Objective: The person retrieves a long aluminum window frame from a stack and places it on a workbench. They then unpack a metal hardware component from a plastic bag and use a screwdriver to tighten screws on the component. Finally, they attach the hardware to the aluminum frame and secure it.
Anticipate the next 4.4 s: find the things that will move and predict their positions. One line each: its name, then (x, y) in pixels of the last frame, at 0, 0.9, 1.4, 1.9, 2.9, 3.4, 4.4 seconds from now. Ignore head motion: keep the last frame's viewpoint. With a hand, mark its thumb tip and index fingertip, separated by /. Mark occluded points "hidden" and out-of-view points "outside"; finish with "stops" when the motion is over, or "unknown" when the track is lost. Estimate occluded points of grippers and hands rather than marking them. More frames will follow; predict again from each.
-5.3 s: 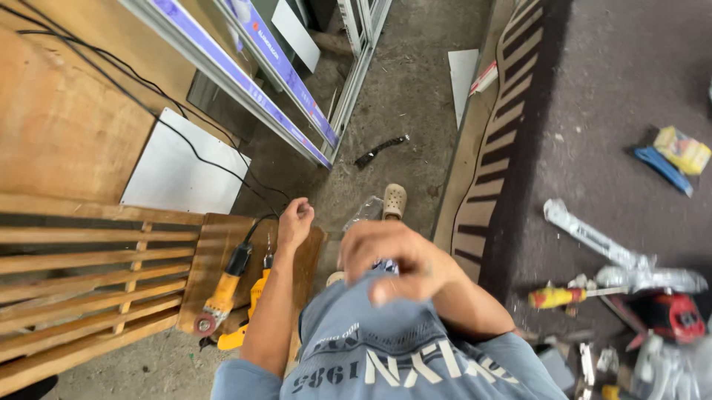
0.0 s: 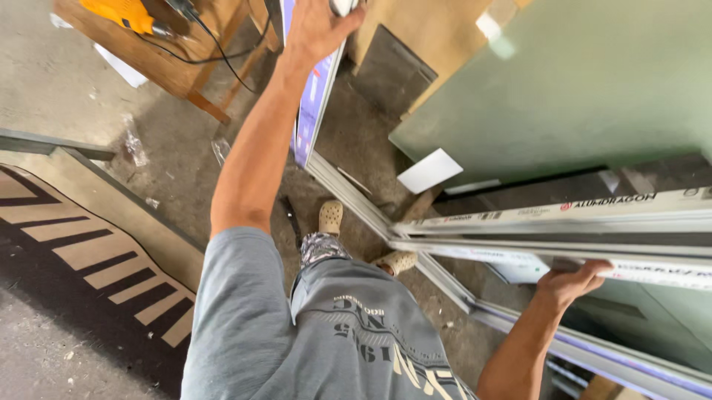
aluminum window frame with slot and purple film: (320, 56) (300, 31) (200, 109) outside outside outside outside
left hand: (361, 22)/outside (327, 59)/(286, 26) (251, 105)/(187, 62) outside (144, 354)/(150, 367) (137, 373)/(158, 389) outside
right hand: (611, 268)/(610, 242) (567, 280)/(569, 273) (568, 277)/(611, 253) (364, 337)/(393, 274) outside outside outside

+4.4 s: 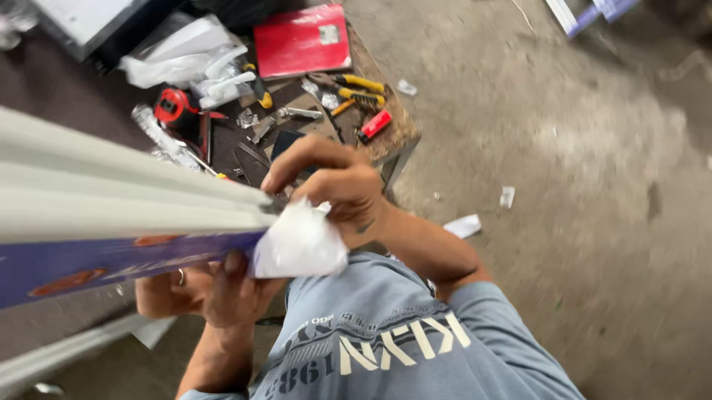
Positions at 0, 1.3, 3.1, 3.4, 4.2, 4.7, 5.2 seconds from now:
aluminum window frame with slot and purple film: (167, 217) (282, 217) (246, 150) (260, 155) (244, 154) stops
orange pencil: (343, 107) (343, 107) (343, 107) (343, 107) (330, 101) (327, 53) (351, 46)
left hand: (291, 252)/(249, 222) (314, 191)/(262, 242) (278, 155)/(234, 193) (276, 159)/(243, 202) (409, 179)/(406, 186) (382, 107)/(373, 113) (223, 97)/(192, 100)
right hand: (290, 239)/(296, 204) (365, 151)/(350, 144) (180, 92)/(169, 77) (212, 51)/(200, 42) (338, 110)/(324, 109) (323, 61)/(315, 64) (359, 67)/(353, 68)

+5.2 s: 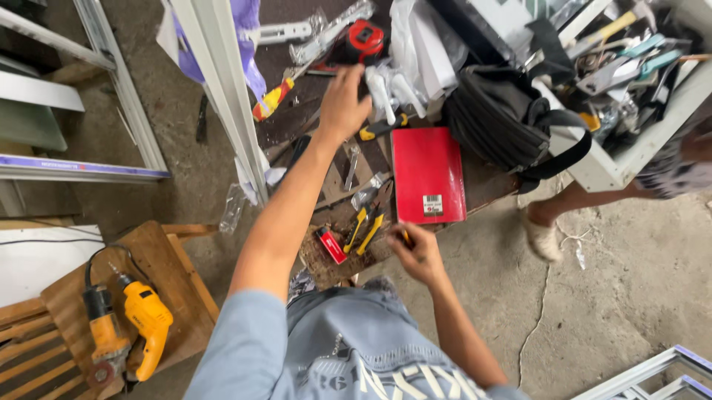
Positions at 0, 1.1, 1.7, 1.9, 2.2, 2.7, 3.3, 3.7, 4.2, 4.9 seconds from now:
red tape measure: (363, 40) (378, 216) (323, 307) (299, 324) (263, 322) (232, 274) (252, 252) (293, 308) (308, 300) (346, 207)
orange pencil: (405, 236) hidden (337, 269) (345, 234) (303, 224) (257, 170) (401, 125) (341, 234) (365, 205) (389, 175)
left hand: (367, 98)/(361, 67) (343, 182)/(387, 193) (324, 327)/(315, 287) (314, 327)/(318, 285) (305, 296)/(317, 289) (243, 231)/(250, 228) (230, 218)/(241, 219) (294, 271)/(302, 271) (327, 280)/(314, 222) (394, 191)/(379, 164)
right hand: (391, 240)/(393, 234) (419, 199)/(412, 186) (334, 298)/(332, 279) (340, 261)/(334, 238) (307, 239)/(294, 216) (274, 164)/(268, 135) (388, 112)/(393, 107) (329, 237)/(329, 221) (341, 264)/(340, 261) (401, 176)/(403, 160)

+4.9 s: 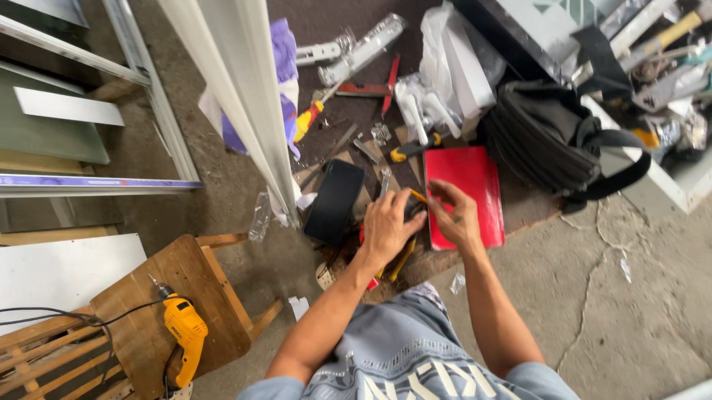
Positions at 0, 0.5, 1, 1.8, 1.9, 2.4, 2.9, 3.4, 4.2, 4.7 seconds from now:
long white cardboard box: (469, 69) (469, 69) (469, 69) (469, 69) (469, 69) (431, 47) (464, 54) stops
white latch handle in plastic wrap: (320, 52) (320, 52) (288, 66) (339, 63) stops
left hand: (426, 218)/(410, 189) (358, 261)/(367, 262) (311, 304)/(315, 299) (473, 228)/(469, 222) (482, 172)/(476, 167) (423, 49)/(413, 55) (488, 63)/(476, 47) outside outside outside
right hand: (432, 199)/(434, 181) (341, 99)/(340, 90) (324, 67)/(310, 51) (553, 269)/(548, 263) (562, 269)/(558, 263) (646, 230)/(635, 218) outside outside outside outside

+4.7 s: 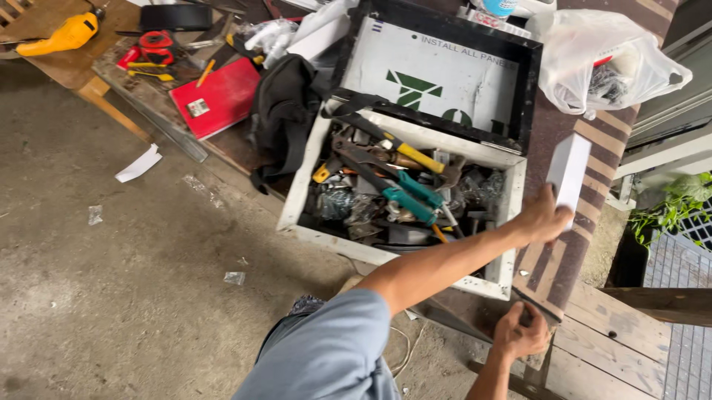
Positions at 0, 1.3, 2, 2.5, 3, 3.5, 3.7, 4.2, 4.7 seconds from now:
long white cardboard box: (568, 178) (147, 38) outside outside outside outside outside outside outside
left hand: (565, 212)/(553, 191) (132, 100)/(151, 91) (145, 18)/(164, 9) (142, 25)/(159, 23) (139, 16)/(156, 14) (147, 31)/(165, 29) (158, 41)/(179, 35) (186, 50)/(196, 31) (222, 35)/(233, 49)
right hand: (521, 308)/(527, 307) (227, 64)/(258, 63) (237, 17)/(241, 11) (236, 26)/(241, 25) (234, 26)/(243, 28) (228, 24)/(246, 31) (224, 22)/(256, 30) (224, 7)/(262, 17) outside

